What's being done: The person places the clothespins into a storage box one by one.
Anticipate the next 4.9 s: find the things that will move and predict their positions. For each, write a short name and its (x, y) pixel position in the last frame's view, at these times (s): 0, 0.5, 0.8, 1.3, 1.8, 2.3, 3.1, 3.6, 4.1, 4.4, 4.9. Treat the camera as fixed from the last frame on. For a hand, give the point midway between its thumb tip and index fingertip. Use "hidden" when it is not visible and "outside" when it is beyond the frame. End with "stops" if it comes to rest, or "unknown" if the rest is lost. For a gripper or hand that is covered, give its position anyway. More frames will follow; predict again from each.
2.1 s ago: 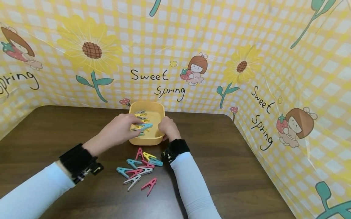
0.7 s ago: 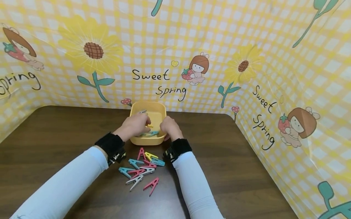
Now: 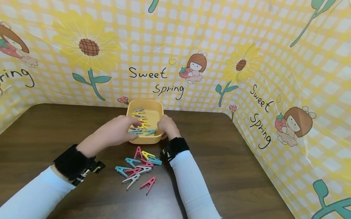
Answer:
blue clothespin: (132, 162) (132, 162) (132, 162) (134, 161) (134, 159) (137, 137) (150, 127) stops
left hand: (136, 132) (128, 156) (130, 162) (132, 165) (133, 161) (135, 137) (140, 125) (144, 121) (145, 121) (144, 121) (132, 147)

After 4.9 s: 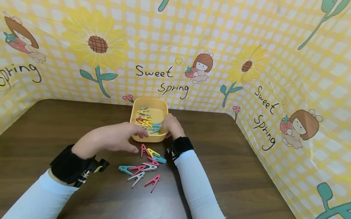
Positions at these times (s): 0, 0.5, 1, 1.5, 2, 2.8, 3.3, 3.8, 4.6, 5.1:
blue clothespin: (126, 169) (126, 169) (130, 169) (131, 169) (133, 168) (134, 160) (146, 124) (154, 116) (157, 121) (157, 121)
left hand: (138, 145) (127, 164) (127, 170) (127, 169) (128, 169) (130, 162) (143, 126) (146, 116) (149, 117) (155, 114)

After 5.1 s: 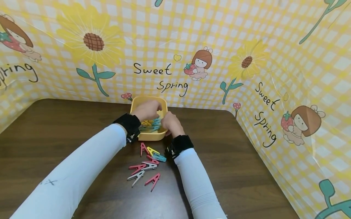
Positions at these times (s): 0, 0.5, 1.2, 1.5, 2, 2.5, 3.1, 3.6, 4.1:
red clothespin: (154, 180) (154, 180) (154, 180) (154, 180) (156, 179) (158, 179) (158, 182) (157, 172) (153, 154)
left hand: (154, 112) (150, 107) (150, 135) (155, 163) (150, 183) (147, 185) (146, 184) (146, 175) (144, 158)

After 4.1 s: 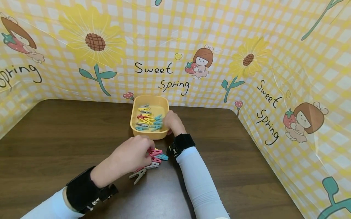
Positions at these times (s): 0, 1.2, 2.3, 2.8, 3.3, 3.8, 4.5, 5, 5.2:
red clothespin: (155, 153) (149, 113) (155, 116) stops
left hand: (146, 156) (142, 112) (146, 112) (144, 108) (138, 124) (134, 166) (132, 180) (132, 176) (131, 175)

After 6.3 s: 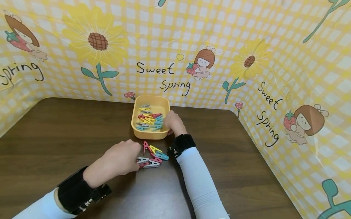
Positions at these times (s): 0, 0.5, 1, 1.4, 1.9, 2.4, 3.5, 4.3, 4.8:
white clothespin: (141, 161) (142, 145) (147, 108) (148, 110) (153, 113) stops
left hand: (133, 165) (134, 149) (141, 109) (140, 111) (146, 112) (150, 111) (139, 131) (133, 168) (133, 172)

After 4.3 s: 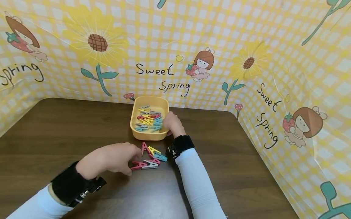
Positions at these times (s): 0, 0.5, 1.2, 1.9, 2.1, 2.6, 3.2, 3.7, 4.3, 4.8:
red clothespin: (139, 165) (139, 166) (139, 159) (139, 151) (139, 144) (142, 116) (147, 107) (153, 112) stops
left hand: (131, 168) (132, 172) (131, 162) (132, 155) (132, 148) (138, 119) (142, 106) (144, 109) (147, 108) (148, 104)

